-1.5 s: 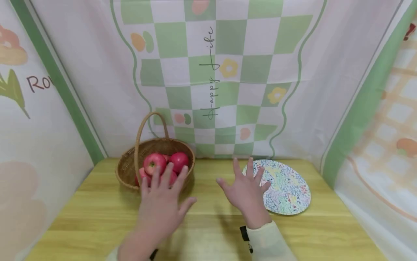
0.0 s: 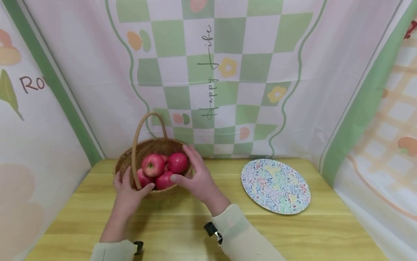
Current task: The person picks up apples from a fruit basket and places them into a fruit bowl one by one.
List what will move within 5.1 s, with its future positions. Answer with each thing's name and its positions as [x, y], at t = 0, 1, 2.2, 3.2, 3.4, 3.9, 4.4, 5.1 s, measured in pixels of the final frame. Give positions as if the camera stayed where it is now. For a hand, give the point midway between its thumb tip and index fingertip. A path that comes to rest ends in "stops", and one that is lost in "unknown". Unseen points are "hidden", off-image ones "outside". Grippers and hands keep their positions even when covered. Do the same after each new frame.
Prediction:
wicker basket with handle: [155, 167] [165, 166] [184, 172] [193, 178] [187, 176] stops
red apple: [153, 165] [165, 166] [192, 170] [203, 176] [215, 172] [270, 166] [287, 173] [286, 165]
red apple: [143, 178] [150, 174] [169, 176] [179, 180] [176, 183] stops
red apple: [178, 162] [186, 168] hidden hidden hidden [204, 169] [204, 172] [204, 172]
red apple: [164, 159] [173, 158] [184, 163] [194, 166] [194, 170] [186, 167] stops
dark red apple: [166, 181] [171, 185] [186, 191] [197, 194] [197, 192] [191, 188] [191, 193] [191, 193]
left hand: [149, 175] [161, 176] [180, 182] [188, 188] [183, 186] [180, 183] stops
right hand: [186, 157] [189, 167] [197, 169] [205, 173] [219, 168] [278, 162] [295, 167] [297, 162]

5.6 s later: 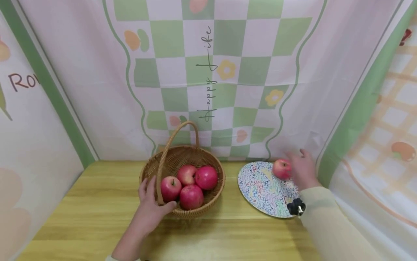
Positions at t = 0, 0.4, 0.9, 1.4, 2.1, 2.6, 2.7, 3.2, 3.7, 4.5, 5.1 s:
wicker basket with handle: [182, 180] [185, 180] [188, 181] [190, 181] [193, 183] stops
red apple: [170, 188] [170, 188] [170, 188] [170, 188] [170, 188] [176, 188] [177, 188] [178, 191] stops
left hand: [174, 187] [177, 188] [180, 190] [183, 191] [187, 193] stops

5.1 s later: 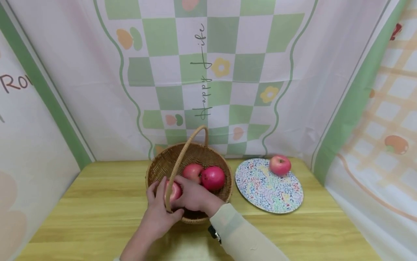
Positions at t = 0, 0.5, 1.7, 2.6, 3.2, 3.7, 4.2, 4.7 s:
red apple: [173, 191] [173, 191] [195, 174] [266, 169] [304, 182] [297, 185] stops
right hand: [177, 193] [179, 196] [199, 173] [271, 169] [311, 179] [304, 183] [301, 183] [304, 180]

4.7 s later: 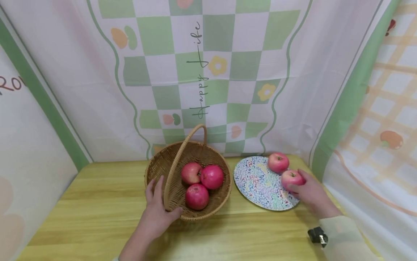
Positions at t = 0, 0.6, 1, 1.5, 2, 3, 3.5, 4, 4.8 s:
red apple: [212, 177] [212, 177] [212, 177] [212, 177] [212, 177] [208, 176] [206, 176] [207, 170] [208, 169]
right hand: [302, 176] [310, 169] [294, 150] [243, 151] [211, 169] [211, 174] [211, 175] [214, 170] [215, 169]

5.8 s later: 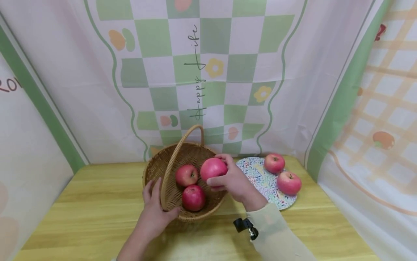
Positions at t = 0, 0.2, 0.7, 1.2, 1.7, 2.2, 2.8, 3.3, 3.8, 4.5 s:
red apple: [214, 171] [215, 170] [215, 171] [218, 172] [217, 175] [221, 174] [241, 166] [252, 169] [249, 171] [247, 168]
right hand: [219, 169] [222, 168] [224, 170] [227, 171] [226, 170] [232, 168] [254, 157] [265, 159] [261, 164] [263, 167]

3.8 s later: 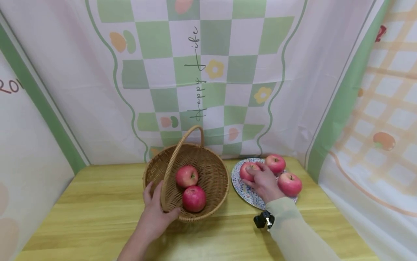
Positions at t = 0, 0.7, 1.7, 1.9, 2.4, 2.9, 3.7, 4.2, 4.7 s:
wicker basket with handle: [186, 181] [186, 181] [186, 181] [186, 182] [187, 182] [187, 182] [193, 184] stops
red apple: [250, 173] [247, 169] [250, 163] stops
red apple: [186, 176] [186, 176] [186, 176] [186, 176] [186, 176] [186, 176] [191, 175] [197, 175] [195, 178]
left hand: [180, 194] [180, 194] [180, 194] [180, 194] [181, 194] [182, 194] [188, 196] stops

